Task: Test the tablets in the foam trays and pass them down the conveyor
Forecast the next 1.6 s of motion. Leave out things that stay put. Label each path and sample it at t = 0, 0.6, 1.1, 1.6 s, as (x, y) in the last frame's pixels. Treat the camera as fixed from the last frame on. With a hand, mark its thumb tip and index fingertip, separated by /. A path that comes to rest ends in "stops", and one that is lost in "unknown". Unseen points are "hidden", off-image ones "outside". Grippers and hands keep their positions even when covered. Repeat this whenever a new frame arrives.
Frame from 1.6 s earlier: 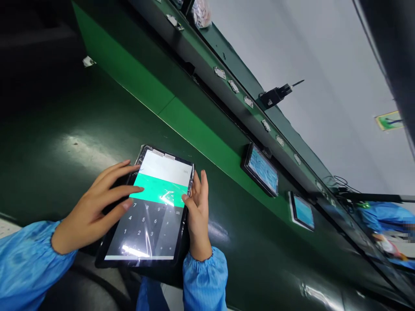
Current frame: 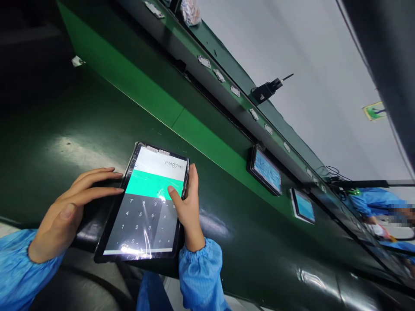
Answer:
left hand: (76, 202)/(120, 192) (113, 205)/(119, 178) (120, 218)/(124, 184) (111, 225)/(115, 190)
right hand: (170, 185)/(192, 164) (180, 205)/(196, 180) (175, 205)/(193, 180) (179, 233)/(196, 199)

